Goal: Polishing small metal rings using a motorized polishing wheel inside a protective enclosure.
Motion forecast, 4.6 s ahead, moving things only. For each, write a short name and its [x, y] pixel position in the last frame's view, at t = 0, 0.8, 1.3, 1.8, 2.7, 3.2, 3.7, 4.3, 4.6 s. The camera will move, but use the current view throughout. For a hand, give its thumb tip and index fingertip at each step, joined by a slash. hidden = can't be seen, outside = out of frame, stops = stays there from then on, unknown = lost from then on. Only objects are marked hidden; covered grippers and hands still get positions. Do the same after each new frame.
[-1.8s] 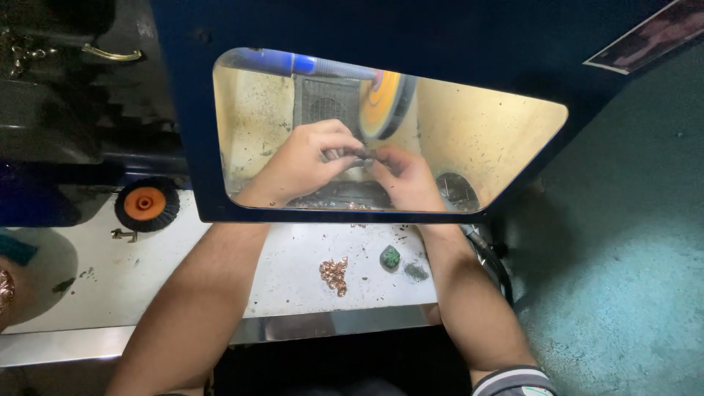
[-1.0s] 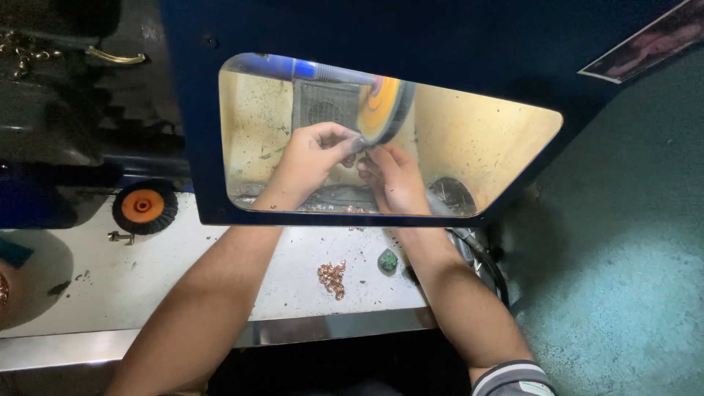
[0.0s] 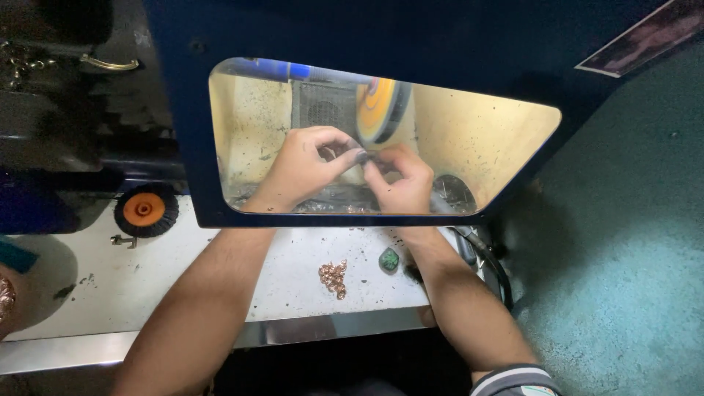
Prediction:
small copper-colored ring: hidden hidden hidden hidden hidden [344, 261] [366, 191] [370, 167] [372, 159]
left hand: [360, 153]/[360, 149] [351, 148]/[366, 147] [356, 145]/[359, 138] [361, 149]/[366, 143] [342, 132]/[342, 141] [345, 134]/[340, 143] [360, 157]/[357, 154] [361, 172]/[369, 158] [359, 163]/[369, 155]
right hand: [362, 160]/[373, 158] [352, 161]/[350, 157] [367, 145]/[365, 144] [373, 148]/[375, 150] [366, 216]/[361, 209] [355, 260]/[350, 254] [373, 195]/[368, 190] [378, 173]/[383, 149] [370, 164]/[376, 147]

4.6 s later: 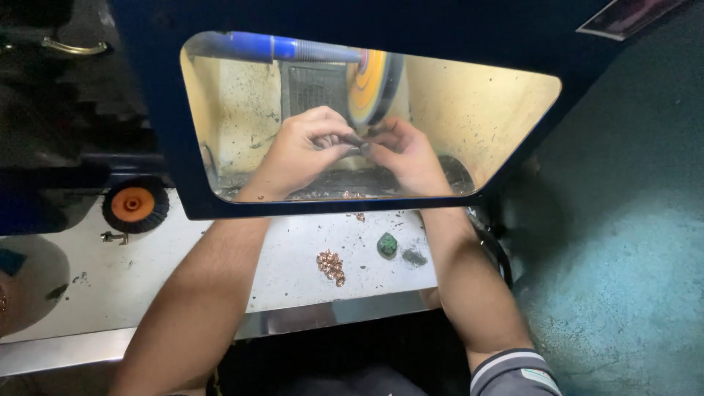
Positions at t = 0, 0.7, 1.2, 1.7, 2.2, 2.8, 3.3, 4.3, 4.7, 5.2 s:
small copper-colored ring: [364, 144] [359, 133] [362, 130] [359, 135] [357, 135] [358, 132] [350, 138] [353, 132] stops
left hand: [351, 149]/[360, 140] [352, 127]/[350, 122] [357, 130]/[357, 123] [350, 133]/[354, 126] [348, 134]/[353, 132] [351, 125]/[352, 121] [336, 137]/[348, 128] [346, 127]/[338, 119] [349, 124]/[322, 117] [351, 127]/[324, 121]
right hand: [362, 149]/[368, 132] [361, 130]/[359, 135] [361, 135]/[370, 135] [350, 144]/[357, 140] [358, 139]/[359, 131] [361, 131]/[358, 131] [343, 148]/[347, 140] [354, 138]/[352, 135] [357, 131]/[354, 135] [355, 127]/[353, 133]

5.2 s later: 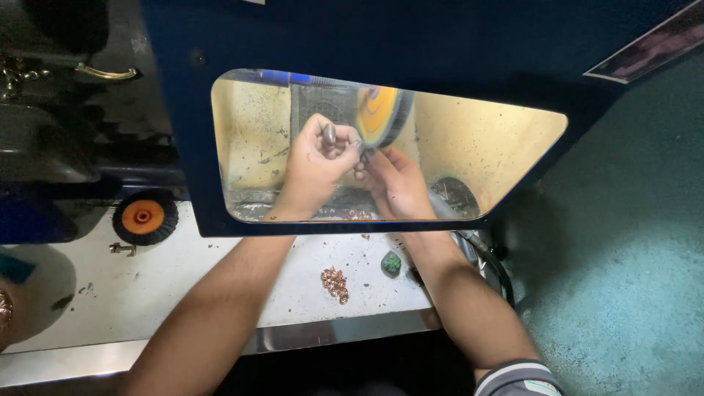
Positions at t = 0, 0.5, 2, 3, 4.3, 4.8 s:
left hand: [363, 149]/[337, 142] [360, 156]/[360, 149] [371, 149]/[369, 144] [367, 149]/[369, 146] [1, 229]/outside [0, 288]/outside
right hand: [365, 147]/[363, 153] [367, 161]/[366, 158] [362, 149]/[363, 150] [369, 158]/[368, 163] [365, 214]/[358, 202] [368, 219]/[356, 205]

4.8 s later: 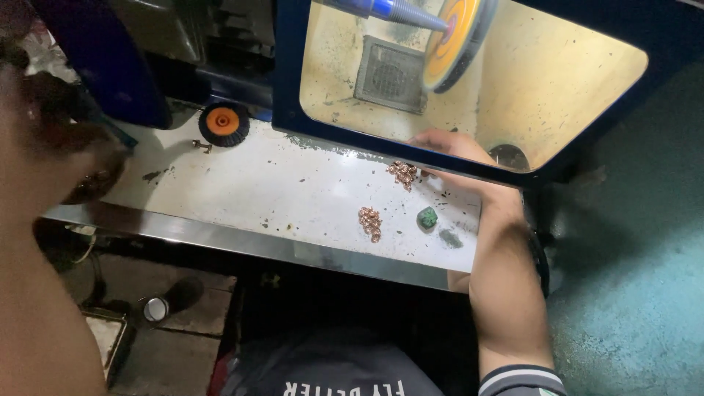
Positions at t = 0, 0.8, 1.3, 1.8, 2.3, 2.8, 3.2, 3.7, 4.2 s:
left hand: [112, 145]/[56, 81] [163, 117]/[52, 46] [162, 121]/[36, 38] [159, 123]/[32, 42] [161, 125]/[39, 43] [149, 118]/[38, 46] [199, 148]/[185, 142] [178, 137]/[157, 132] [195, 69]/[82, 16]
right hand: [413, 165]/[404, 151] [411, 161]/[407, 145] [416, 160]/[404, 144] [414, 161]/[402, 143] [413, 161]/[401, 144] [412, 161]/[402, 143] [410, 160]/[410, 137] [408, 166]/[411, 137] [412, 159]/[405, 141]

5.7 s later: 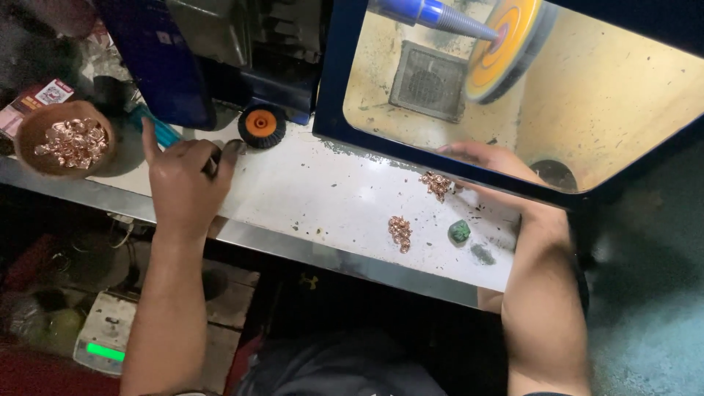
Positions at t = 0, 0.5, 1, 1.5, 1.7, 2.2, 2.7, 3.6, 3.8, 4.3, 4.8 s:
left hand: [235, 144]/[217, 163] [249, 156]/[237, 169] [244, 150]/[228, 160] [239, 140]/[225, 152] [231, 142]/[224, 145] [347, 215]/[322, 210] [433, 132]/[428, 133] [424, 125]/[421, 127] [425, 132]/[421, 132] [367, 176]/[355, 176] [231, 113]/[178, 70]

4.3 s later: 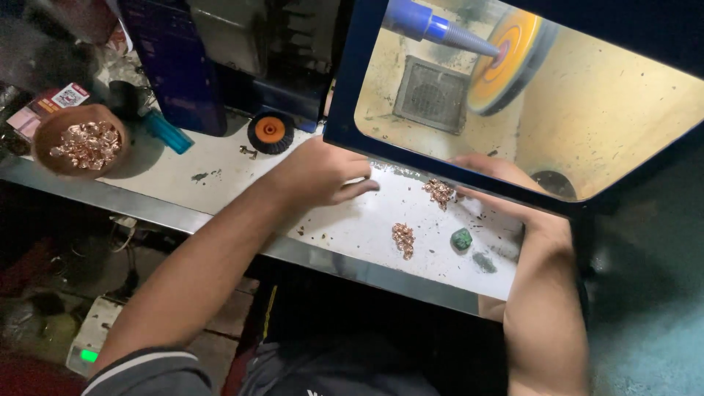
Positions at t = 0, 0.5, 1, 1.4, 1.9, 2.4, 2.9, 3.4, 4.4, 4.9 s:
green polishing compound lump: [461, 240] [461, 240] [461, 240] [461, 240] [461, 240] [461, 240] [483, 175] [490, 135] [514, 126] [480, 129]
left hand: [373, 185]/[360, 185] [242, 121]/[194, 79] [240, 135]/[223, 114] [219, 124]/[194, 102] [242, 140]/[243, 132] [260, 158]/[259, 150] [260, 151]/[257, 145] [258, 147]/[251, 147] [222, 122]/[214, 121] [201, 119]/[182, 100]
right hand: [456, 184]/[450, 164] [452, 186]/[444, 168] [453, 184]/[452, 160] [453, 185]/[452, 162] [452, 186]/[452, 163] [458, 285]/[456, 240] [472, 194]/[488, 161] [498, 132]/[488, 142] [525, 120]/[508, 135] [483, 123]/[477, 137]

